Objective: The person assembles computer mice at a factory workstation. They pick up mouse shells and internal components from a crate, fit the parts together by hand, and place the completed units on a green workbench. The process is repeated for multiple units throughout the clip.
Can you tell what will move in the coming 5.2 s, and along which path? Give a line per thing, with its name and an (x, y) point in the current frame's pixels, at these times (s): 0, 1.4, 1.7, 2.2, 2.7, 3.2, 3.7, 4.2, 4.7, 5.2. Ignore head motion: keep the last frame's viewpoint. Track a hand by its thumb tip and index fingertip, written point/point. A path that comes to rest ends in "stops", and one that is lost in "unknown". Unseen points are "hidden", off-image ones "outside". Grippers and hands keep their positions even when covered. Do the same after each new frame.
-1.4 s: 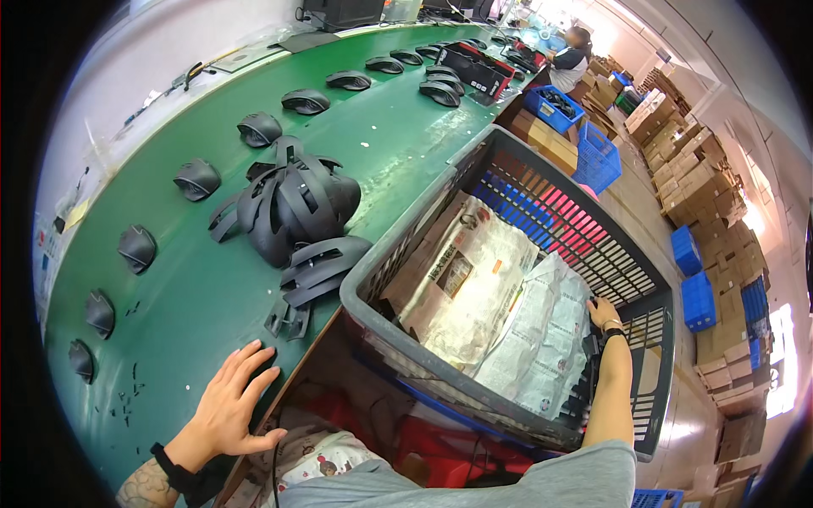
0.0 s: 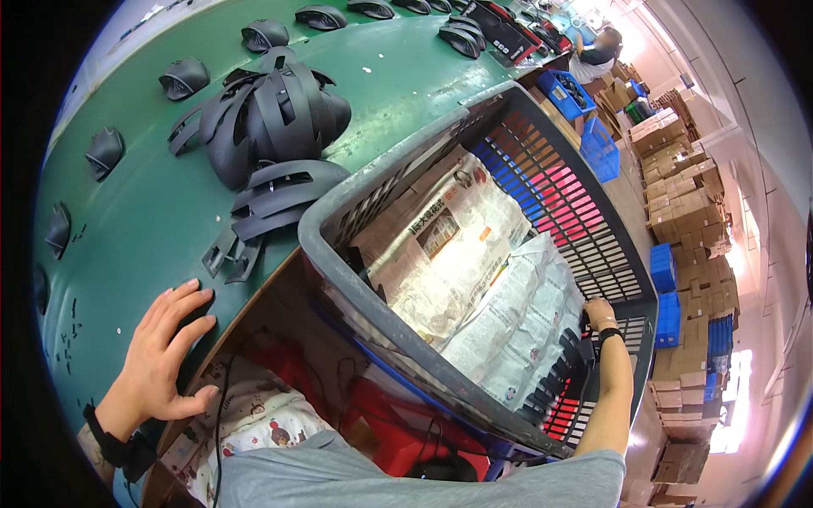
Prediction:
stack of black mouse shells: (559, 368) (566, 358) (565, 358) (564, 357) stops
right hand: (592, 318)/(587, 310) (590, 319)/(597, 305) (591, 325)/(599, 307) (583, 339)/(583, 324) (588, 341)/(597, 328) (603, 318)/(610, 315) (601, 325)/(614, 315) (576, 347)/(585, 328) (575, 350)/(582, 338) (559, 360)/(572, 336)

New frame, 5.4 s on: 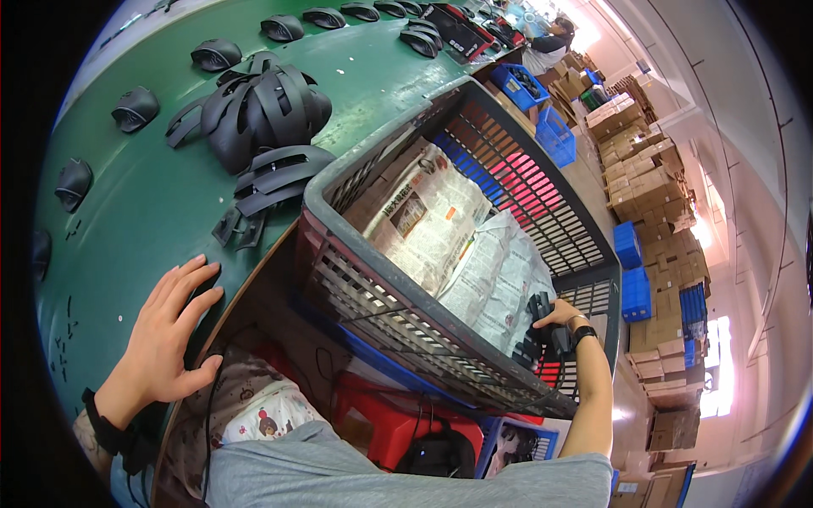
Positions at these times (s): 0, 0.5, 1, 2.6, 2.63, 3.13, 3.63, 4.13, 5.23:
stack of black mouse shells: (539, 321) (541, 332) (529, 336) (524, 355) (523, 354) (518, 351) (524, 346) (570, 230) (202, 176)
left hand: (215, 368)/(212, 296) (213, 366)/(213, 295) (210, 366)/(209, 297) (205, 359)/(213, 297) (205, 359)/(213, 297) (205, 360)/(210, 296) (209, 361)/(216, 298) (226, 358)/(228, 299) (229, 371)/(228, 315)
right hand: (537, 328)/(548, 307) (553, 333)/(555, 317) (531, 343)/(539, 328) (531, 378)/(535, 360) (532, 377)/(534, 362) (520, 371)/(527, 375) (523, 365)/(532, 369) (564, 250)/(558, 224) (350, 138)/(355, 109)

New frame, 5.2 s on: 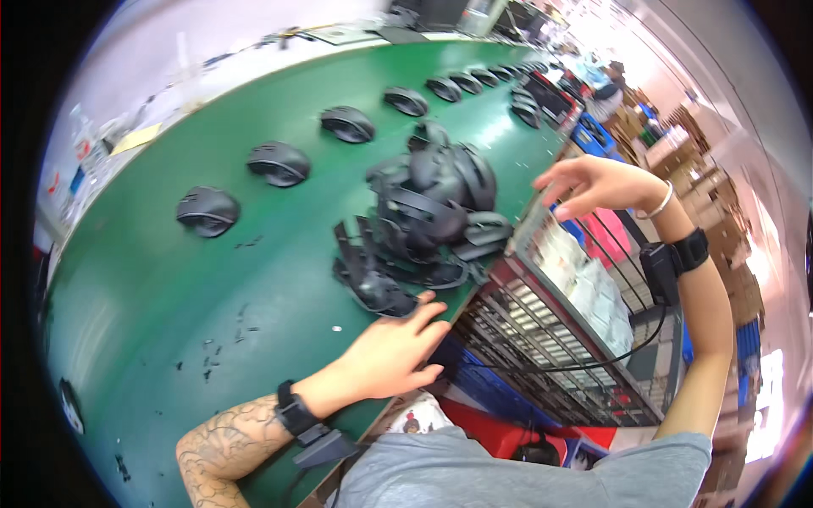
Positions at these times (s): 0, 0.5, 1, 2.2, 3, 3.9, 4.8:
curved black mouse cover: hidden hidden hidden (454, 212) (437, 192) stops
left hand: (435, 370)/(442, 327) (426, 390)/(439, 353) (444, 393)/(470, 369) (421, 414)/(434, 379) (420, 412)/(425, 380) (416, 409)/(415, 381) (418, 409)/(416, 381)
right hand: (557, 218)/(540, 192) (612, 384)/(604, 371) (611, 394)/(605, 392) (461, 203)/(445, 194) outside/(340, 487) (550, 303)/(569, 316) (563, 300)/(573, 301)

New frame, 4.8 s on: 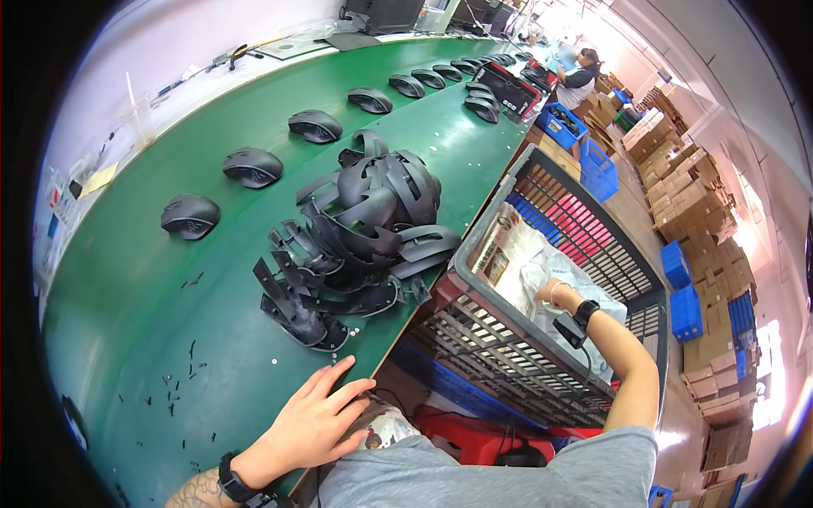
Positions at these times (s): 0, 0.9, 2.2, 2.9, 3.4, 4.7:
left hand: (367, 435)/(362, 407) (364, 434)/(361, 408) (311, 423)/(330, 405) (313, 420)/(334, 415) (340, 433)/(356, 425) (360, 438)/(366, 422)
right hand: (534, 301)/(546, 301) (579, 263)/(589, 266) (602, 425)/(597, 425) (709, 435)/(706, 428) (519, 217)/(530, 208) (510, 236)/(514, 234)

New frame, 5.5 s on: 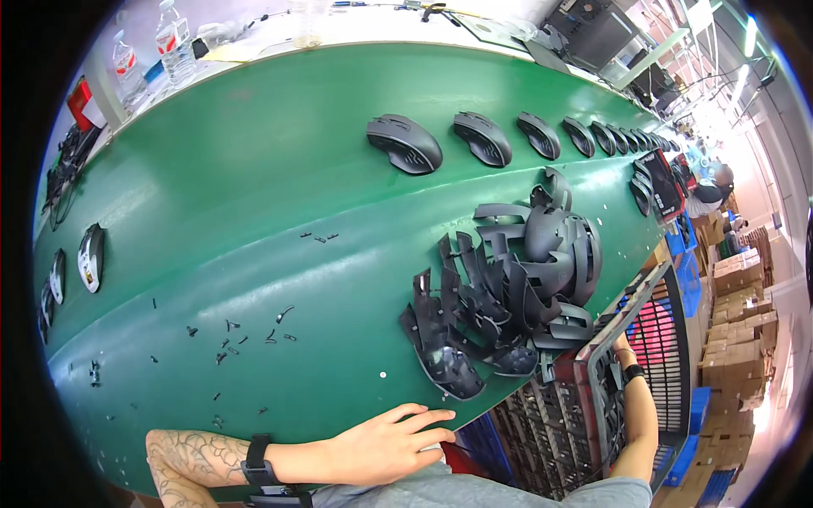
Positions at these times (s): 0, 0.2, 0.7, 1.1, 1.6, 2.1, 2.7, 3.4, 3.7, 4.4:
right hand: (599, 328)/(599, 325) (597, 333)/(597, 330) (586, 351)/(584, 341) (579, 357)/(576, 339) (569, 363)/(572, 348) (581, 367)/(590, 350) (569, 396)/(570, 376) (572, 381)/(569, 369) (575, 376)/(573, 359) (577, 384)/(577, 363)

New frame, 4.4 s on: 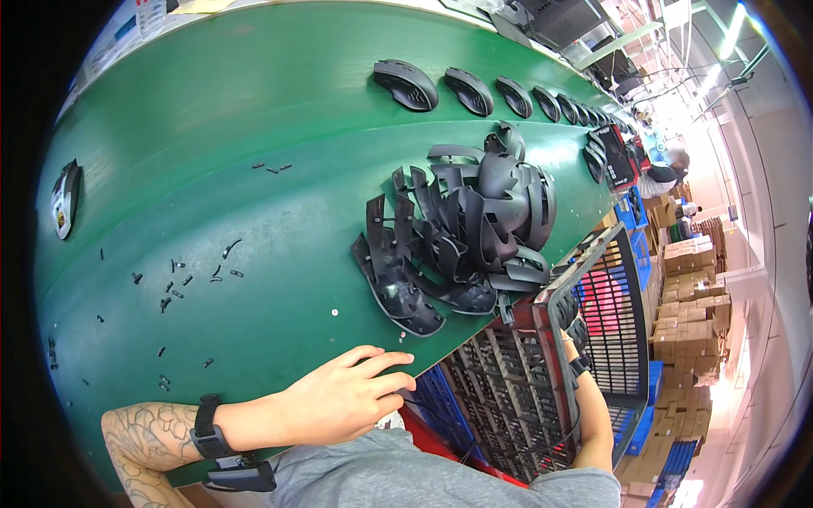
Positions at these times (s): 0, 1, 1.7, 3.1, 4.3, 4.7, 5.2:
stack of black mouse shells: hidden (573, 323) (583, 321) (468, 216) (463, 205) (413, 204) (413, 204)
black pronged mouse top shell: (396, 281) (396, 281) (396, 281) (396, 281) (396, 281) (333, 268) (222, 249)
left hand: (380, 415)/(390, 403) (380, 413)/(390, 404) (382, 418)/(388, 407) (395, 412)/(401, 401) (390, 413)/(403, 398) (396, 401)/(411, 384) (98, 263)/(148, 249)
right hand: (534, 340)/(532, 321) (532, 341)/(531, 317) (592, 335)/(585, 319) (416, 210)/(463, 122) (471, 227)/(440, 84) (395, 227)/(312, 120) (221, 321)/(131, 173)

